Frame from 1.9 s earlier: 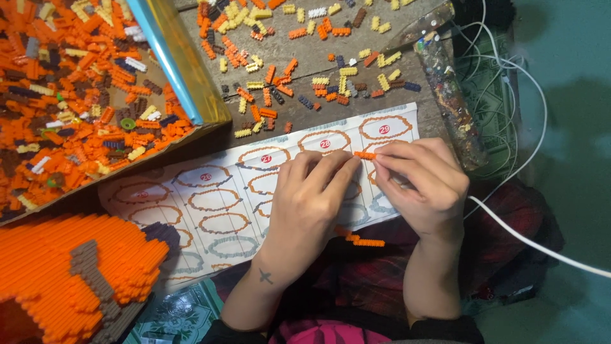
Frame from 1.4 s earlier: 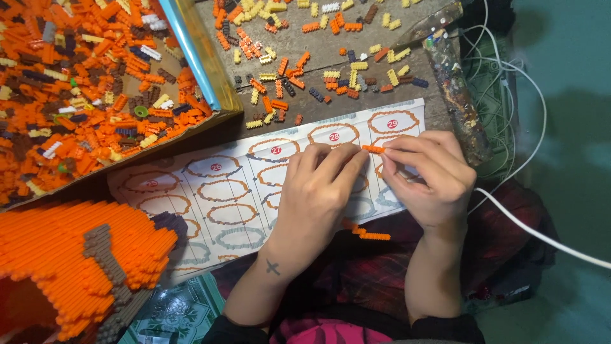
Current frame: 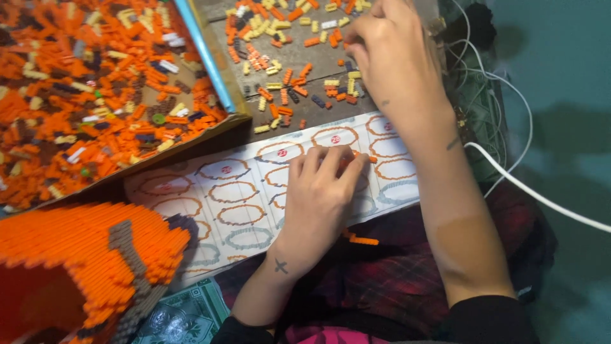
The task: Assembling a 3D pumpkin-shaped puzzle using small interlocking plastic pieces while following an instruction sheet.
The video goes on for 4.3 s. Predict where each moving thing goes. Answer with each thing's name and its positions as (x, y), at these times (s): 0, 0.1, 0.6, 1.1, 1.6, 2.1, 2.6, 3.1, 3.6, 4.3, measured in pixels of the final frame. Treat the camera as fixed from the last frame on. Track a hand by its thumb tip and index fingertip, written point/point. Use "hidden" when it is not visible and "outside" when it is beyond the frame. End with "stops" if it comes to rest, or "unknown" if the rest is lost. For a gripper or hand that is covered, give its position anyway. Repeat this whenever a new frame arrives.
chain of joined orange pieces: (355, 155) (356, 155) (373, 152) (370, 146) (361, 145) (360, 144) (362, 141) (364, 142) (364, 143) (344, 148)
small ridged orange piece: (346, 45) (355, 45) (395, 160) (387, 150) (380, 148) (380, 147) (383, 142) (377, 145) (376, 145) hidden
left hand: (349, 175)/(361, 156) (348, 176)/(362, 156) (363, 170)/(378, 152) (349, 162)/(366, 142) (353, 159)/(364, 144) (354, 152)/(355, 147) (362, 157)/(358, 147) (356, 159)/(362, 148) (354, 161)/(361, 148) (337, 170)/(352, 146)
right hand: (351, 47)/(350, 36) (361, 45)/(358, 39) (401, 165)/(400, 159) (392, 160)/(392, 152) (393, 157)/(390, 149) (390, 156)/(389, 149) (393, 147)/(390, 145) (389, 147)/(386, 143) (388, 150)/(384, 146) (339, 95)/(336, 85)

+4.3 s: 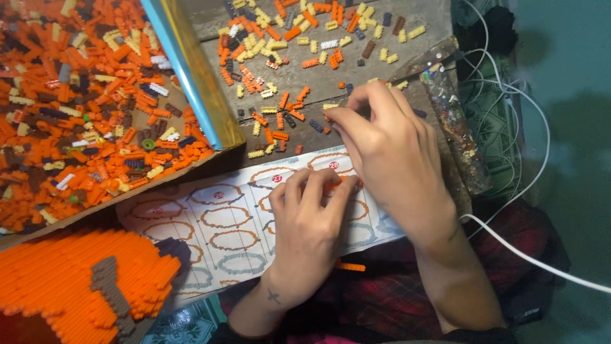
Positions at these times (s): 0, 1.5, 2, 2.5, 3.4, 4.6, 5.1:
chain of joined orange pieces: (342, 180) (366, 176) (367, 176) (368, 176) (362, 178) (318, 191) (366, 182)
short orange piece: (328, 118) (392, 192) (395, 197) (379, 185) (371, 180) hidden hidden
left hand: (334, 202)/(350, 178) (360, 197)/(364, 182) (356, 196)/(364, 181) (358, 197)/(365, 178) (359, 196)/(363, 179) (340, 202)/(341, 212) (352, 198)/(364, 184)
right hand: (338, 125)/(335, 115) (396, 198)/(397, 191) (396, 202)/(397, 196) (390, 188)/(386, 186) (381, 189)/(378, 186) (320, 124)/(307, 131) (403, 202)/(398, 195)

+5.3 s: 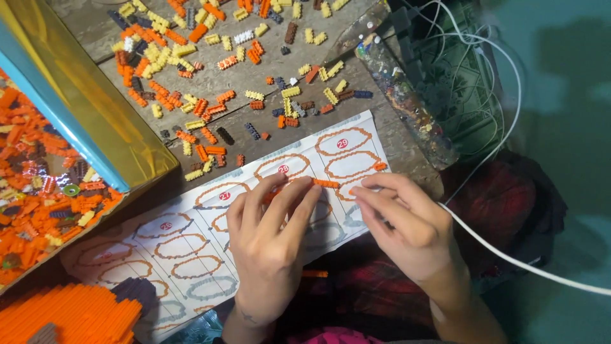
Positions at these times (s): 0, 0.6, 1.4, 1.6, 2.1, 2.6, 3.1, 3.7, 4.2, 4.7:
chain of joined orange pieces: (319, 183) (301, 181) (296, 183) (297, 183) (295, 183) (294, 182) (294, 183) (292, 186) (312, 184) (317, 181)
short orange piece: (380, 166) (380, 166) (380, 166) (380, 166) (380, 166) (380, 166) (380, 166) (378, 166) (375, 170) (364, 176)
left hand: (307, 203)/(316, 187) (318, 200)/(322, 184) (321, 200)/(321, 184) (321, 201)/(321, 185) (319, 201)/(321, 184) (319, 200)/(320, 184) (318, 201)/(320, 186) (314, 203)/(318, 186) (328, 213)/(337, 198) (333, 206)/(338, 190)
right hand: (360, 197)/(355, 189) (360, 197)/(356, 191) (343, 194)/(338, 194) (343, 195)/(337, 193) (346, 192)/(336, 192) (346, 198)/(339, 197) (346, 194)/(340, 190) (378, 177)/(371, 175) (378, 177)/(374, 177) (368, 182)/(366, 178)

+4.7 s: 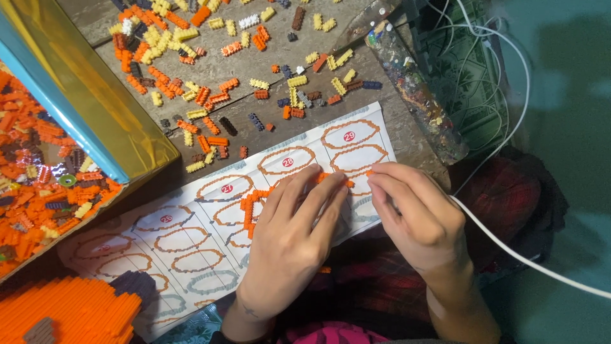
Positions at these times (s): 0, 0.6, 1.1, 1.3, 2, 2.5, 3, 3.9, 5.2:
chain of joined orange pieces: (322, 177) (322, 175) (321, 176) (321, 177) (319, 179) (255, 206) (252, 205) (320, 178) (321, 176)
short orange piece: (369, 173) (360, 183) (353, 183) (354, 184) (350, 186) hidden hidden hidden hidden
ridged orange piece: (258, 42) (258, 42) (258, 42) (258, 42) (258, 42) (258, 42) (259, 38) hidden (362, 189)
right hand: (374, 179)/(372, 175) (370, 185)/(365, 184) (365, 184)/(361, 188) (365, 184)/(362, 189) (364, 187)/(357, 189) (303, 126)/(285, 108) (264, 44)/(265, 28) (383, 188)/(378, 178) (370, 197)/(367, 191)

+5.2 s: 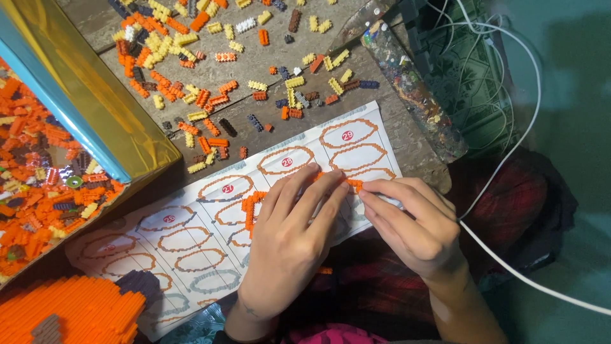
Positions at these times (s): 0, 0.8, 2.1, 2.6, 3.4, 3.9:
chain of joined orange pieces: (319, 176) (320, 175) (317, 176) (318, 177) (291, 181) (321, 180)
long ridged orange piece: (228, 87) (228, 87) (228, 87) (228, 87) (236, 92) (369, 183)
left hand: (339, 204)/(346, 183) (341, 206)/(345, 183) (340, 206)/(345, 184) (338, 208)/(344, 185) (312, 202)/(320, 184) (322, 205)/(323, 186)
right hand: (367, 196)/(364, 191) (369, 185)/(365, 186) (369, 186)/(363, 184) (368, 192)/(359, 186) (249, 92)/(241, 88) (387, 184)/(373, 180)

